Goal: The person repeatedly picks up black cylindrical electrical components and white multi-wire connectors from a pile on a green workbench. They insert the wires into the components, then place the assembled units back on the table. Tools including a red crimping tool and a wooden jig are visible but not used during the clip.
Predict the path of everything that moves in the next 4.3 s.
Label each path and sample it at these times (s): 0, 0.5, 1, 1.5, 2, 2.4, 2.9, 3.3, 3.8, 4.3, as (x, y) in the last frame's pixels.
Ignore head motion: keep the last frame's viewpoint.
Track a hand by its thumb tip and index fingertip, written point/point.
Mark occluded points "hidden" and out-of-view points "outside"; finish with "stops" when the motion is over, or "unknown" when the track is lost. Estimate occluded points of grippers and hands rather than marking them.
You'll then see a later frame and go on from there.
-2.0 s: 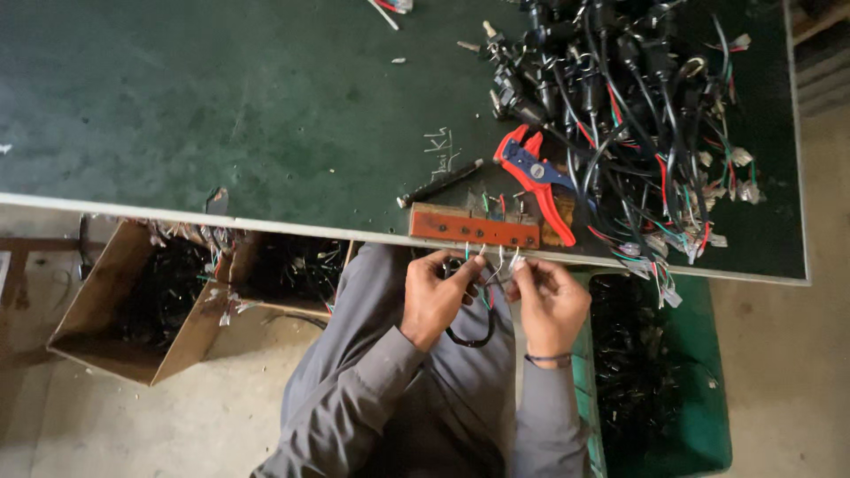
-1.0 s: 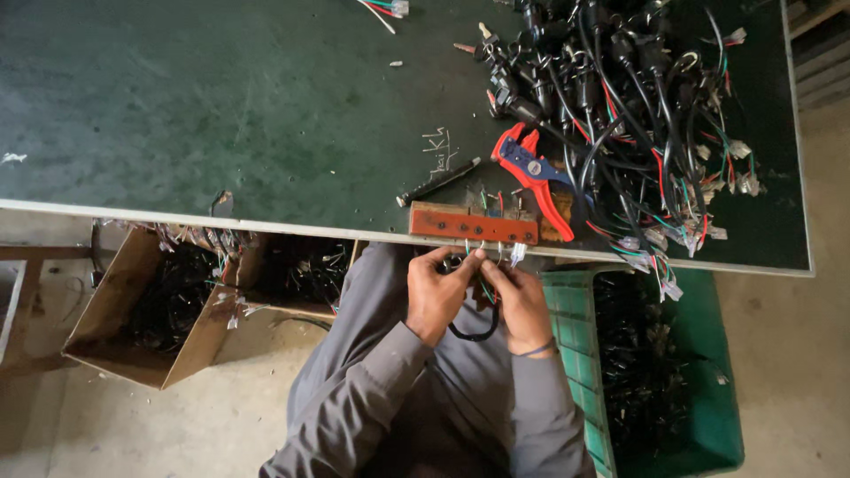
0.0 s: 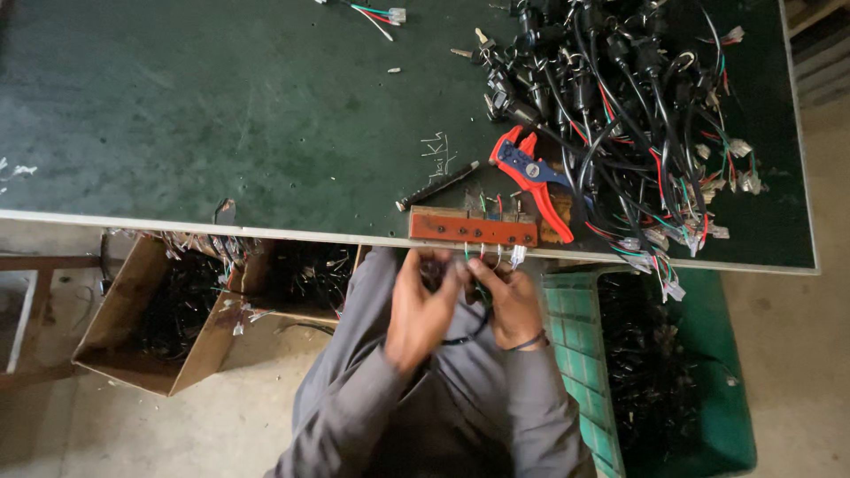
black ignition switch with cable and white connector: (465, 312) (483, 347) (486, 348) (488, 352) (483, 355) (496, 353) (496, 363) (506, 356) (504, 360) (500, 363)
left hand: (463, 277)/(455, 256) (492, 380)/(499, 339) (497, 379)/(494, 342) (488, 373)/(479, 341) (488, 388)/(489, 343) (482, 326)/(476, 305) (472, 260)/(465, 275) (493, 329)/(478, 311) (506, 389)/(504, 352) (509, 393)/(510, 352)
right hand: (477, 264)/(472, 264) (523, 317)/(503, 318) (515, 357)/(523, 335) (507, 366)/(512, 349) (506, 374)/(508, 341) (534, 364)/(538, 340) (533, 374)/(539, 353) (536, 365)/(545, 344) (540, 365)/(549, 351) (546, 364)/(563, 357)

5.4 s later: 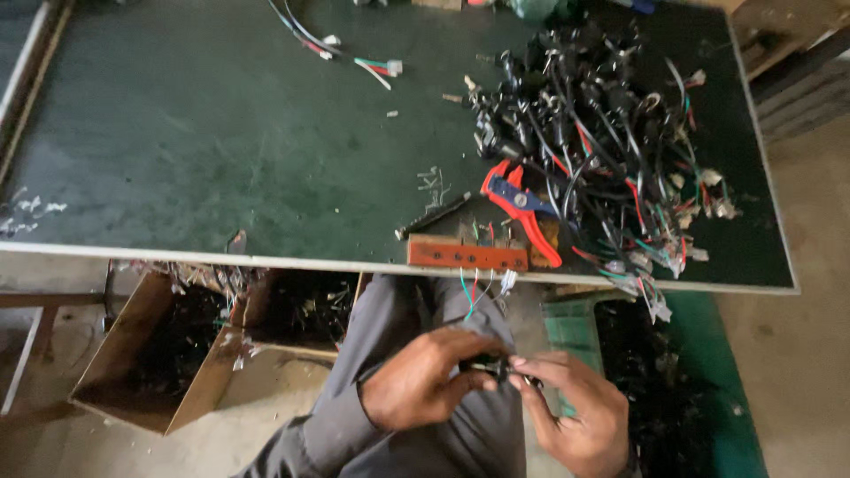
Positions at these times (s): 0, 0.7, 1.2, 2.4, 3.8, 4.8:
black ignition switch with cable and white connector: (487, 365) (580, 433) hidden hidden hidden hidden
black ignition switch with cable and white connector: (332, 49) (332, 49) (332, 49) (364, 47) (455, 410) (449, 376)
left hand: (489, 386)/(505, 352) (481, 376)/(481, 330) (432, 261)/(428, 252) (381, 70)/(372, 54) (406, 347)/(408, 325) (472, 336)/(469, 324)
right hand: (522, 378)/(528, 364) (505, 328)/(496, 324) (658, 167)/(671, 152) (492, 376)/(486, 367) (547, 334)/(519, 327) (489, 351)/(487, 343)

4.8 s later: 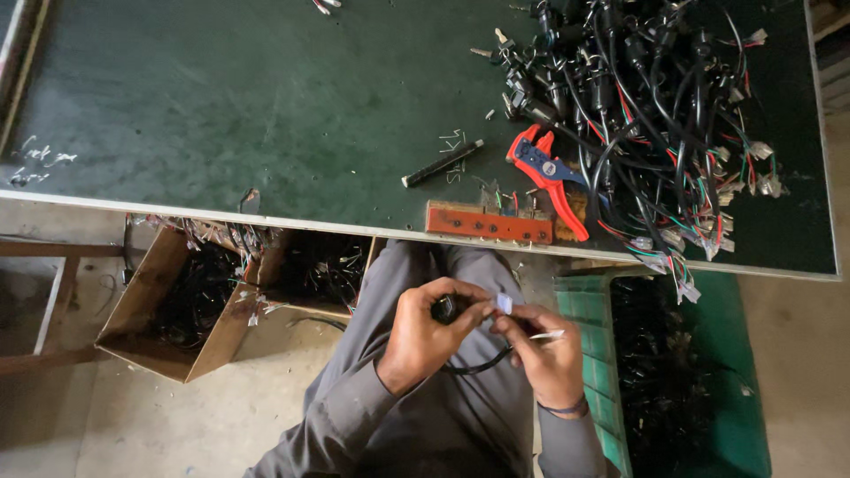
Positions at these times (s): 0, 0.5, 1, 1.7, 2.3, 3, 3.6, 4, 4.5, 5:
black ignition switch with cable and white connector: (461, 348) (465, 343) (471, 331) (474, 324) (486, 326) (481, 320) stops
left hand: (486, 308)/(484, 296) (491, 294)/(489, 296) (480, 262)/(481, 265) (480, 259)/(481, 263) (492, 258)/(496, 269) (493, 251)/(495, 264) stops
right hand: (502, 324)/(499, 316) (495, 303)/(491, 300) (501, 260)/(508, 264) (502, 259)/(507, 261) (511, 256)/(515, 253) (514, 245)/(519, 247) (534, 260)/(535, 257) stops

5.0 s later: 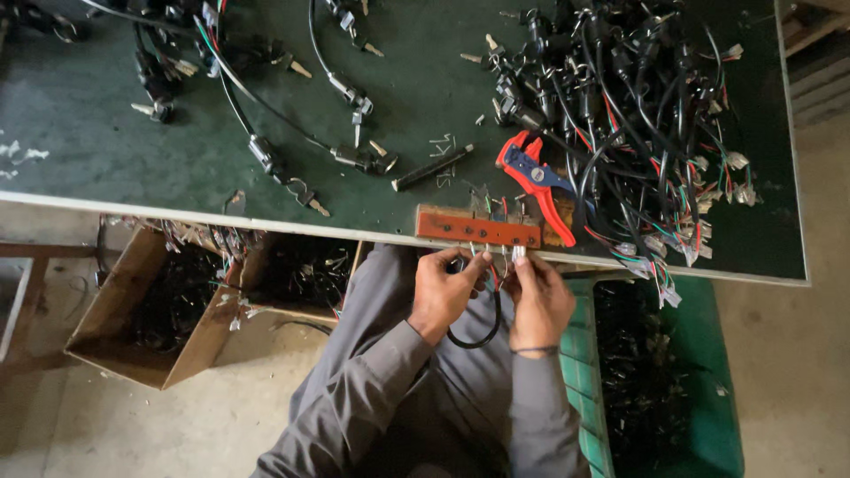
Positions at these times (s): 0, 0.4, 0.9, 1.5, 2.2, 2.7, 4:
black ignition switch with cable and white connector: (478, 323) (477, 323) (469, 316) (467, 315) (488, 358) (489, 352) (488, 363)
left hand: (488, 255)/(485, 270) (487, 255)/(480, 266) (485, 255)/(476, 259) (477, 257)/(475, 261) (502, 395)/(512, 348) (490, 379)/(501, 341) (500, 398)/(510, 362)
right hand: (525, 267)/(525, 260) (519, 269)/(516, 265) (492, 271)/(480, 272) (490, 267)/(481, 263) (516, 272)/(494, 278) (515, 358)/(507, 365) (531, 359)/(530, 342)

